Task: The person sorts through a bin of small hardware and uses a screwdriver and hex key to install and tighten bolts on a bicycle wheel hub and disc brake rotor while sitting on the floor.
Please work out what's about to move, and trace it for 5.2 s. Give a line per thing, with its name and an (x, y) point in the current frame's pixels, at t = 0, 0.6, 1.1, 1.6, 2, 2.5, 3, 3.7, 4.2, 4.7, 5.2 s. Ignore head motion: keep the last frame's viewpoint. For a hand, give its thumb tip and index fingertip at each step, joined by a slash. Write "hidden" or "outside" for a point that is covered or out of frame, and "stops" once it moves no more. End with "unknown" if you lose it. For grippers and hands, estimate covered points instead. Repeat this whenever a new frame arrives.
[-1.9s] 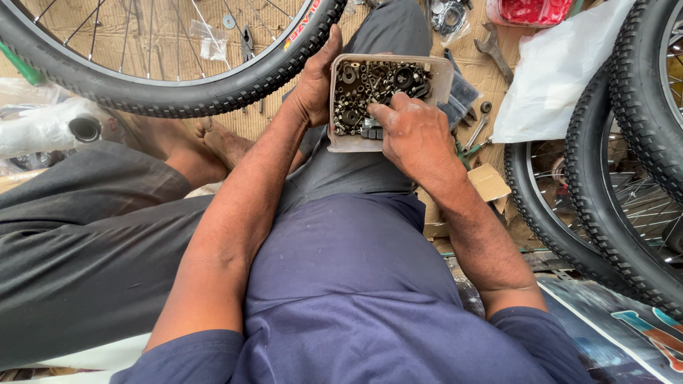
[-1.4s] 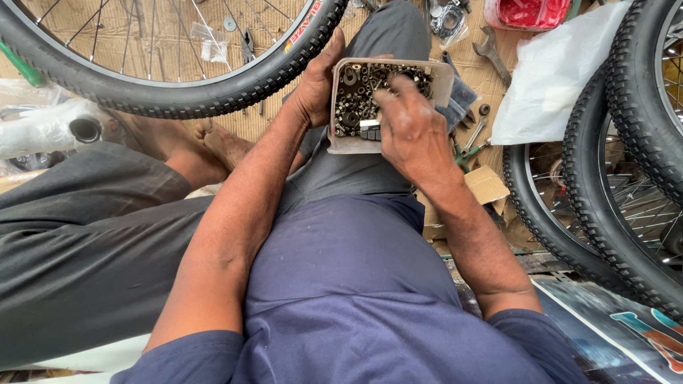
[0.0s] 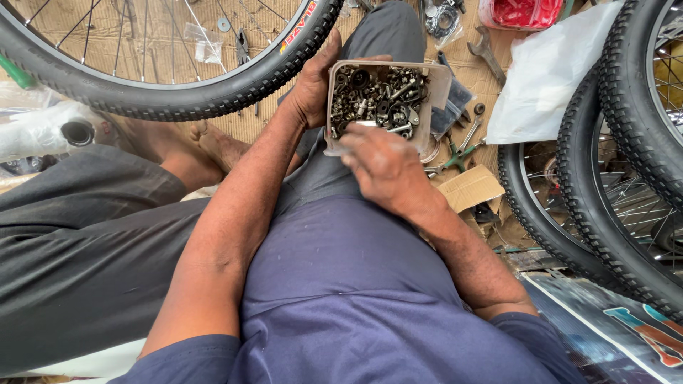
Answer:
clear plastic bin of nuts and bolts: (384, 105) (381, 105) (377, 108) (381, 105) (377, 106) (386, 104) (382, 104) (379, 103) (380, 102) (387, 102) (372, 52)
left hand: (329, 32)/(388, 63) (335, 38)/(388, 64) (337, 39)/(389, 66) (339, 37)/(380, 65) (344, 43)/(385, 67) (348, 38)/(384, 74) (349, 41)/(392, 69) (348, 35)/(382, 72) (346, 38)/(378, 67) (333, 34)/(376, 62) outside/(359, 1)
right hand: (343, 159)/(343, 137) (380, 131)/(376, 120) (386, 95)/(385, 91) (390, 88)/(388, 79) (378, 101)/(379, 85) (400, 94)/(397, 92) (384, 98)/(382, 89) (386, 95)/(391, 94) (380, 89)/(392, 84) (467, 102)/(453, 84) (431, 36)/(411, 63)

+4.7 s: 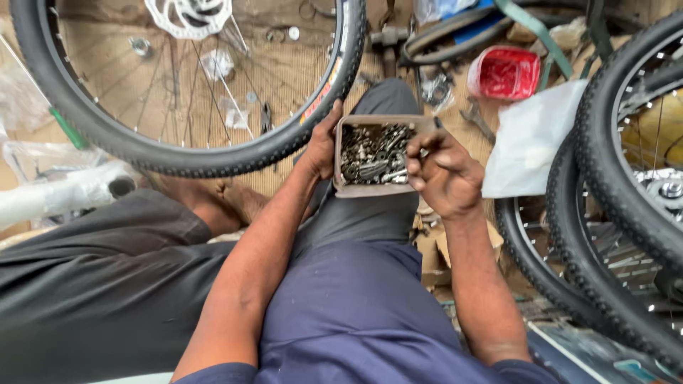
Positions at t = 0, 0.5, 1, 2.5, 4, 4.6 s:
clear plastic bin of nuts and bolts: (381, 156) (370, 115) outside outside stops
left hand: (336, 103)/(372, 124) (314, 66)/(357, 79) outside (330, 106)/(331, 100) (193, 56)/(200, 56) (193, 56)/(200, 57)
right hand: (444, 159)/(431, 145) (416, 105)/(401, 124) outside/(453, 1) (302, 74)/(295, 67) (244, 20)/(244, 18) (249, 19)/(257, 23)

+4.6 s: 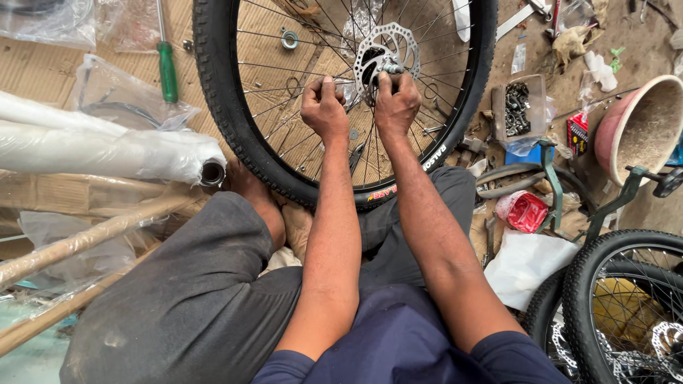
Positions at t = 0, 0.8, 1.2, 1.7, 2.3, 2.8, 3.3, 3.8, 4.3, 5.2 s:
red T-handle hex key tool: hidden hidden hidden hidden hidden (539, 213) (414, 169) (435, 122) (400, 90) (386, 91)
small plastic pouch with black contents: hidden hidden hidden (472, 240) (482, 255) hidden hidden hidden hidden hidden
left hand: (327, 78)/(330, 80) (326, 80)/(328, 82) (347, 87)/(341, 90) (353, 128)/(347, 126) (352, 125)/(345, 119) (429, 119)/(430, 115) (433, 140)/(437, 134) (394, 109)/(409, 107) (381, 91)/(392, 91) (384, 88)/(392, 84)
right hand: (387, 76)/(389, 82) (385, 72)/(387, 81) (471, 161)/(471, 162) (464, 251)/(466, 251) (447, 256)/(449, 253) (561, 213)/(546, 167) (412, 165)/(413, 163) (432, 125)/(432, 117) (408, 95)/(404, 84) (399, 99)/(396, 94)

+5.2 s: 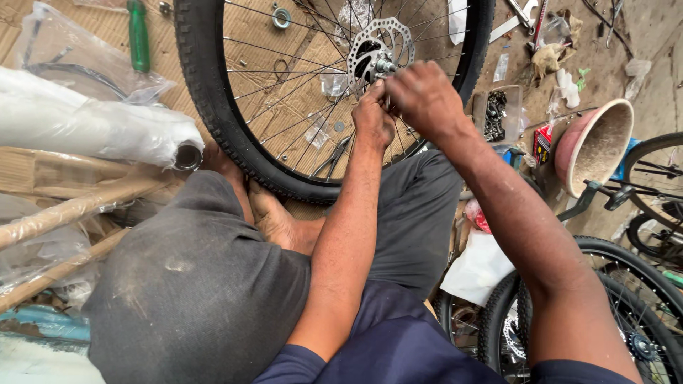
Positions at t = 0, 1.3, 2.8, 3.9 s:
right hand: (397, 95)/(395, 90) (408, 92)/(403, 81) (398, 76)/(405, 78) (380, 72)/(390, 84)

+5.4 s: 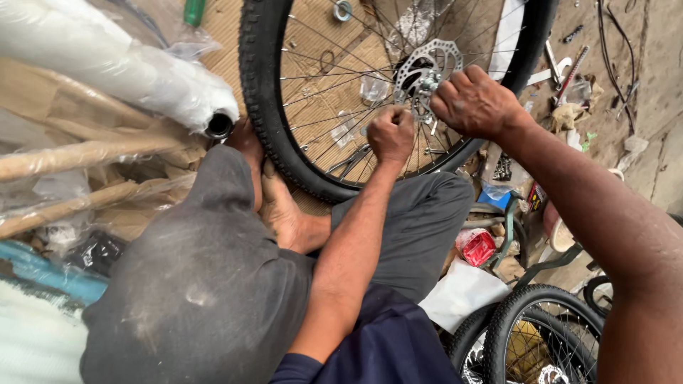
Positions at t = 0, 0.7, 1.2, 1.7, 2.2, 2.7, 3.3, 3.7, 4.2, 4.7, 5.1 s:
red T-handle hex key tool: (435, 119) (457, 101) (436, 113) (454, 103) (441, 107) (432, 101) (432, 116) (443, 111) (446, 111) (430, 102) (437, 112)
left hand: (402, 110)/(405, 111) (403, 100)/(398, 103) (399, 104)/(400, 108) (402, 103)/(397, 100) (404, 101)/(401, 99) (402, 101)/(398, 99) (420, 102)/(429, 95) (414, 97)/(416, 98) (420, 103)/(418, 105) (419, 107)/(419, 104) (419, 102)/(416, 100)
right hand: (449, 104)/(447, 97) (448, 93)/(456, 103) (443, 104)/(451, 108) (442, 98)/(448, 108) (434, 106)/(442, 112) (433, 100)/(445, 101) (446, 113)/(441, 102) (443, 112)/(453, 113) (453, 133)/(450, 109) (441, 121)/(434, 113) (447, 105)/(467, 75)

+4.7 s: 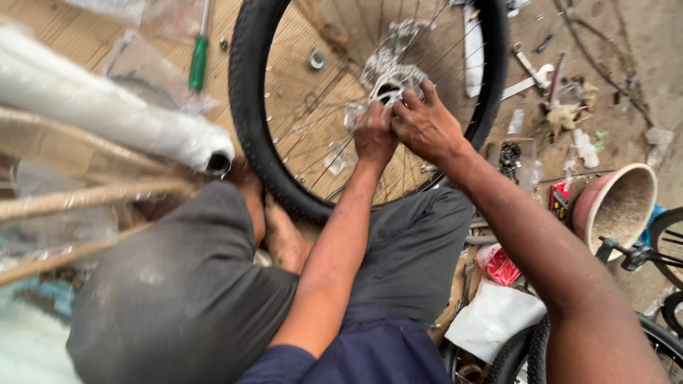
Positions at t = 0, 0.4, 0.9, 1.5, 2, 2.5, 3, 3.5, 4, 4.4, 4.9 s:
red T-handle hex key tool: (396, 110) (403, 117) (413, 118) (420, 121) (412, 125) (414, 115) (439, 146) (464, 177) (489, 208) (441, 272) (423, 275)
bicycle wheel with disc rotor and lettered tire: (376, 87) (374, 92) (382, 87) (381, 93) (383, 89) (381, 87) (378, 88) (374, 79) (387, 87) (386, 87) (358, 64)
left hand: (393, 117)/(392, 115) (394, 113)/(392, 112) (394, 119)/(396, 114) (394, 117)/(395, 116) (393, 116)/(398, 109) (394, 113)/(395, 107) (389, 109)/(385, 116) (389, 101)/(381, 96) (383, 107)/(383, 101) (372, 100)/(369, 107) (339, 107)/(336, 108)
right hand: (410, 125)/(402, 119) (410, 110)/(421, 80) (409, 132)/(421, 104) (404, 127)/(427, 145) (419, 106)/(445, 90) (416, 127)/(410, 119) (405, 119)/(399, 124) (392, 119)/(396, 113) (484, 217)/(493, 211) (435, 275)/(442, 269) (415, 274)/(417, 273)

